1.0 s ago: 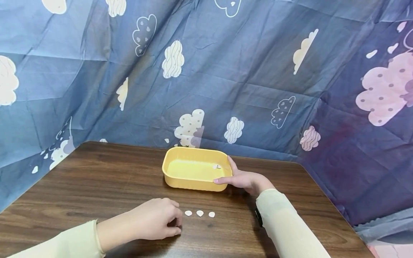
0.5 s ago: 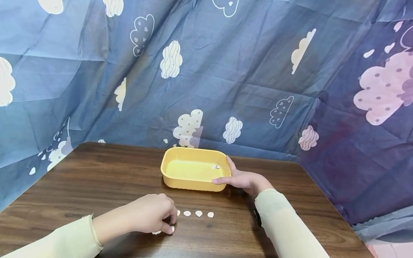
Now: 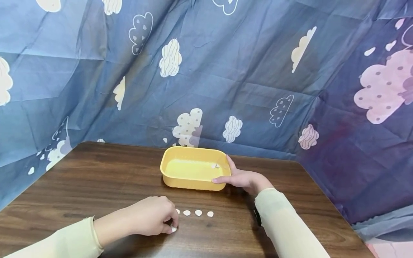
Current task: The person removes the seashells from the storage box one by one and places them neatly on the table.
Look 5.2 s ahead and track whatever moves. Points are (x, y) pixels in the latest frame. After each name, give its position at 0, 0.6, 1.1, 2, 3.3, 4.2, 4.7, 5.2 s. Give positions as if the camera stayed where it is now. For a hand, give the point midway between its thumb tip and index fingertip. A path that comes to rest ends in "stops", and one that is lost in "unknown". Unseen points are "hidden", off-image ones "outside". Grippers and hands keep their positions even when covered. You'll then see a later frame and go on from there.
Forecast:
white fan-shaped seashell: (214, 166) (214, 166) (214, 166) (214, 166) hidden hidden hidden (200, 166)
left hand: (180, 232) (197, 164) (206, 163) (226, 158) (215, 170) (217, 172) (218, 169) (208, 170)

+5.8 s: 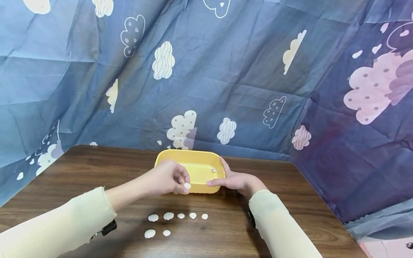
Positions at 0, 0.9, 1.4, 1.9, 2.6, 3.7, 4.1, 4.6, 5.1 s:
white fan-shaped seashell: (187, 186) (178, 231) stops
left hand: (193, 190) (185, 235) (185, 235) (186, 235) (215, 167) (219, 170) stops

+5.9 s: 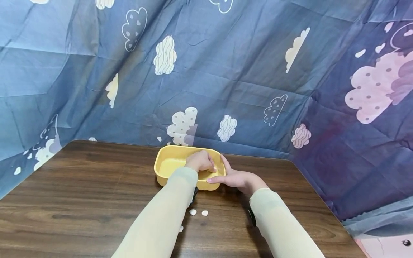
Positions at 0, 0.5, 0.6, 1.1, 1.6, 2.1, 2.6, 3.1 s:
small white and purple seashell: hidden hidden (215, 158) (195, 154) (191, 181) (190, 207) (192, 222) (192, 228)
left hand: (219, 170) (220, 165) (221, 160) (203, 155) (198, 181) (196, 209) (196, 225) (198, 226)

